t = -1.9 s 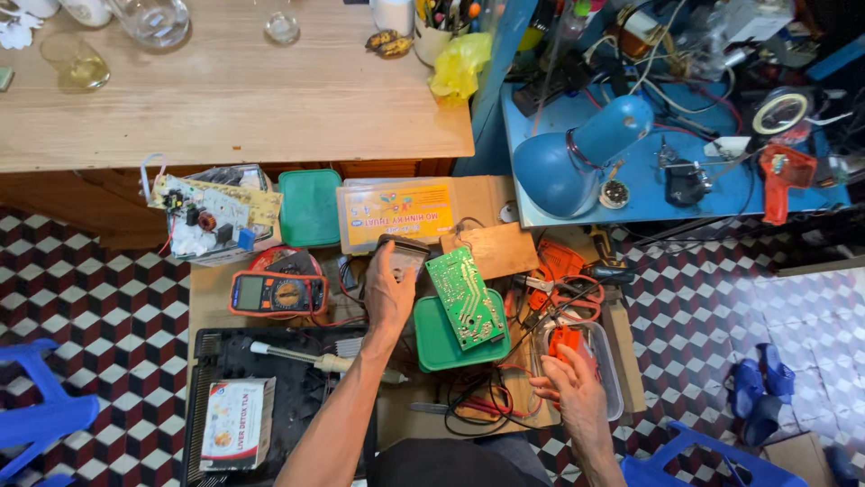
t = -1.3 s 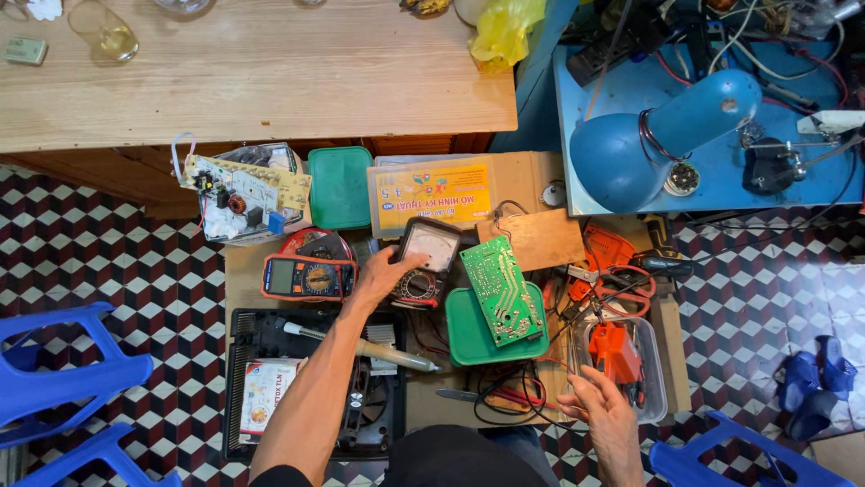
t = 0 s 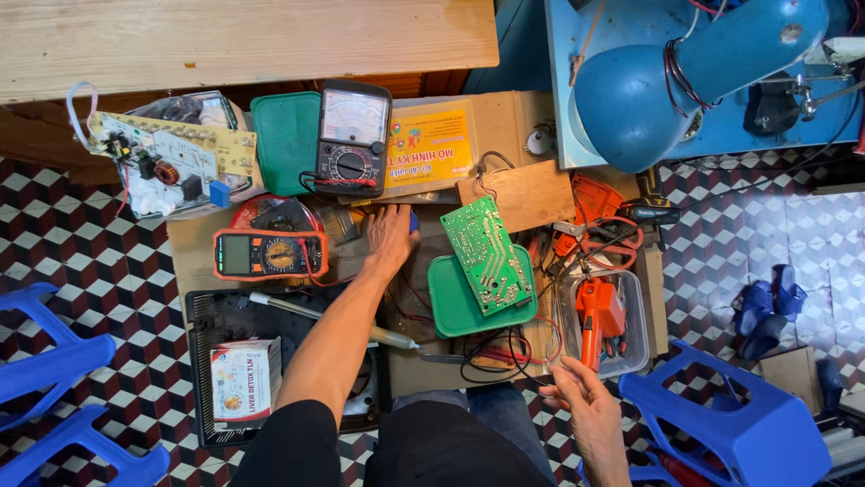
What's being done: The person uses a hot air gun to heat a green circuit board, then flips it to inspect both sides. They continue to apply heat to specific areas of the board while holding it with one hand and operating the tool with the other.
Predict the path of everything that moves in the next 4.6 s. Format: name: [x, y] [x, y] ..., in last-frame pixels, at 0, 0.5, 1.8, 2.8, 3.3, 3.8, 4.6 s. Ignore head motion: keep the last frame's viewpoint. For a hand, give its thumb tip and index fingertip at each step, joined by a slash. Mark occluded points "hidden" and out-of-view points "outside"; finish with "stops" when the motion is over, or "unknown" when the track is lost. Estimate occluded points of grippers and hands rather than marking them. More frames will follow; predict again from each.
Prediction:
blue solder wire spool: [412, 222] [437, 309] [407, 369] [401, 357] stops
orange soldering gun: [599, 311] [599, 311] [599, 311] [599, 311] [602, 341] [641, 382] [573, 377]
left hand: [413, 238]/[408, 203] [448, 323]/[431, 287] [422, 366]/[404, 348] [455, 348]/[455, 343] [459, 334]/[456, 333] [459, 317]/[454, 323] [459, 320]/[451, 323]
right hand: [562, 371]/[562, 361] [506, 336]/[493, 323] [562, 349]/[560, 343] [619, 368]/[615, 359] [600, 348]/[580, 357] [591, 384]/[588, 367] [532, 388]/[531, 377]

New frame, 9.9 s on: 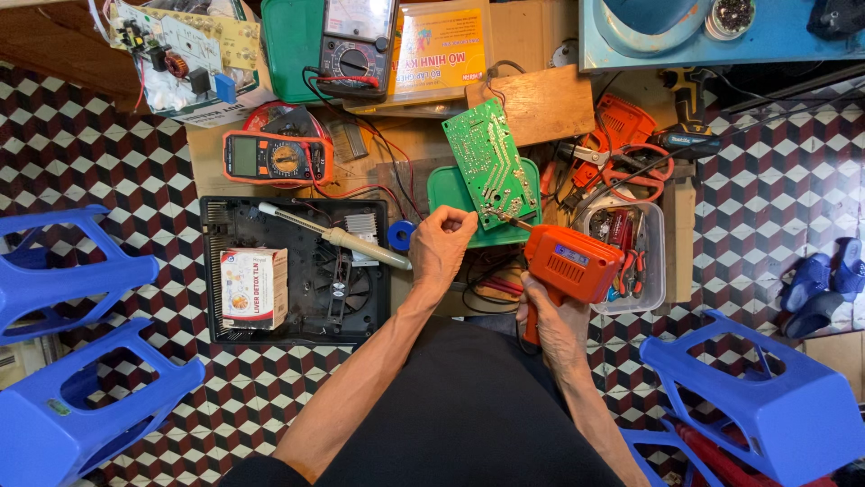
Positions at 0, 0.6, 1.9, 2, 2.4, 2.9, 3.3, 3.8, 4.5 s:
orange soldering gun: [570, 266] [570, 267] [568, 267] [568, 267] [569, 267] [571, 266] [577, 267] [630, 264] [861, 105]
left hand: [475, 215]/[467, 224] [475, 216]/[467, 223] [477, 215]/[470, 222] [477, 215]/[470, 222] [479, 215]/[472, 222] [481, 214]/[473, 221] [477, 214]/[470, 219] [466, 222]/[465, 216] [456, 224]/[455, 210]
right hand: [526, 280]/[527, 278] [525, 279]/[527, 277] [527, 279]/[528, 275] [526, 280]/[527, 274] [527, 278]/[528, 274] [530, 278]/[529, 276] [534, 276]/[532, 272] [584, 269]/[583, 259] [802, 91]/[789, 98]

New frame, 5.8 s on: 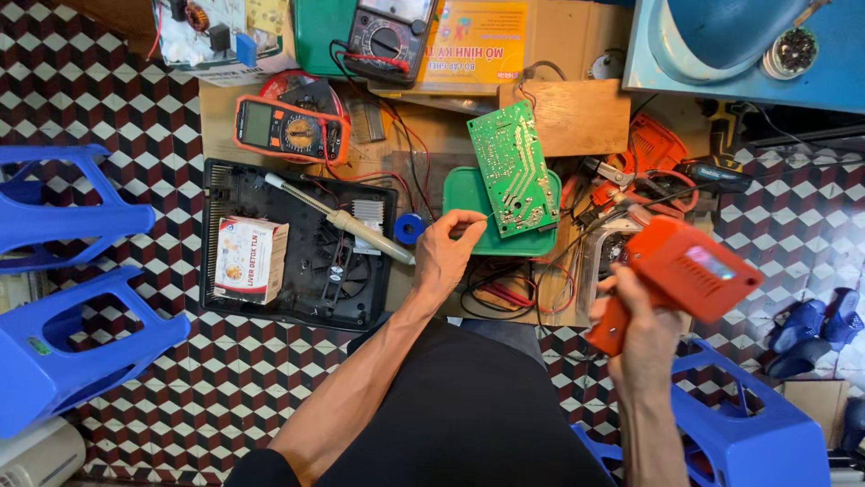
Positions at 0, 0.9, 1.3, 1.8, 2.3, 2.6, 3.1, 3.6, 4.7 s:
orange soldering gun: [683, 273] [590, 291] stops
right hand: [624, 275]/[619, 268] [541, 297]/[544, 290] [540, 295]/[545, 287] [537, 295]/[541, 287] [537, 294]/[539, 287] stops

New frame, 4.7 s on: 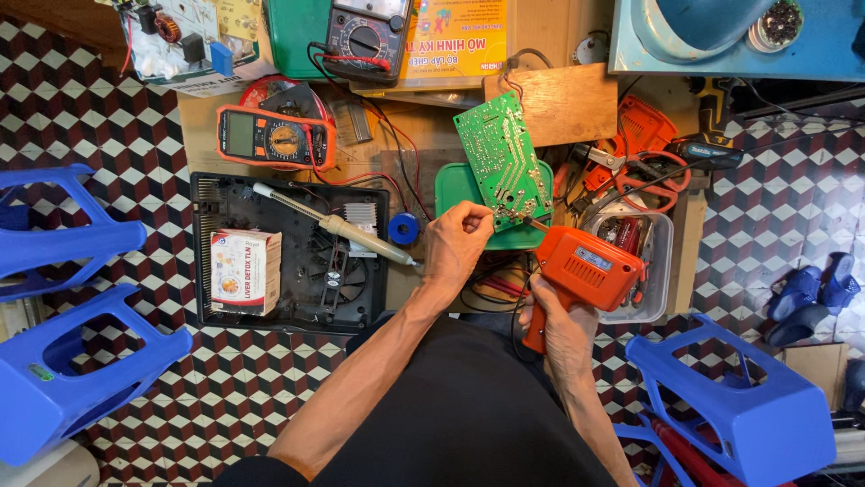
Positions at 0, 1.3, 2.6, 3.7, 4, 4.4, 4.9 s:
orange soldering gun: [585, 271] [587, 272] [625, 265] [638, 273] [622, 263] stops
left hand: [488, 216]/[486, 213] [485, 215]/[483, 212] [466, 206]/[464, 202] [451, 216]/[447, 207] [449, 212]/[448, 206] [447, 204]/[439, 195] [442, 210]/[434, 194]
right hand: [536, 281]/[537, 277] [538, 280]/[539, 276] [576, 270]/[581, 256] [635, 266]/[605, 265] [622, 258]/[588, 273] [524, 244]/[574, 210] [501, 214]/[546, 166]

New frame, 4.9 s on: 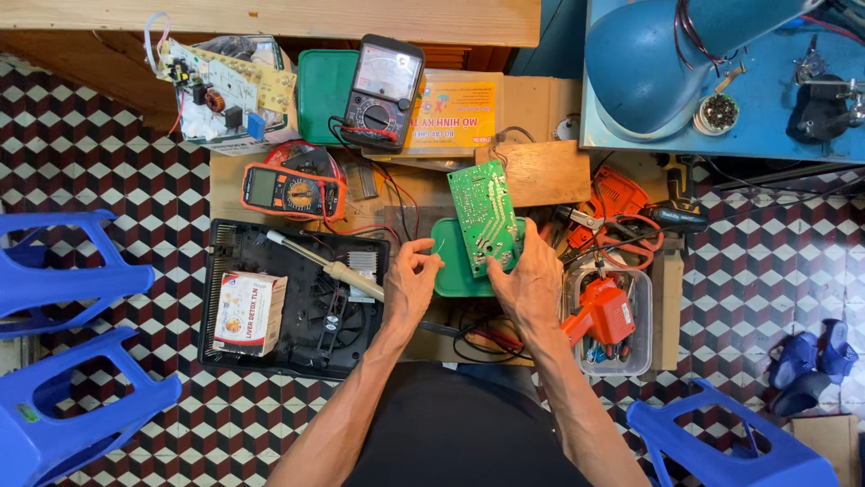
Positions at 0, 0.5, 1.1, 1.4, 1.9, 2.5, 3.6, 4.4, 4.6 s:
green circuit board: [485, 218] [491, 217] [547, 183] [547, 177] [544, 179] [538, 184] [491, 210] stops
left hand: [435, 257]/[429, 244] [445, 249]/[434, 232] [555, 248]/[558, 204] [567, 224]/[574, 179] [563, 218]/[566, 184] [545, 222]/[547, 197] [492, 230]/[488, 241] [489, 235]/[485, 240] [489, 237]/[487, 240]
right hand: [487, 261]/[526, 218] [481, 267]/[531, 225] [567, 247]/[567, 210] [586, 222]/[569, 197] [586, 218]/[560, 193] [556, 236]/[577, 193] [494, 267]/[533, 221] [612, 326]/[603, 337] [614, 326]/[611, 343]

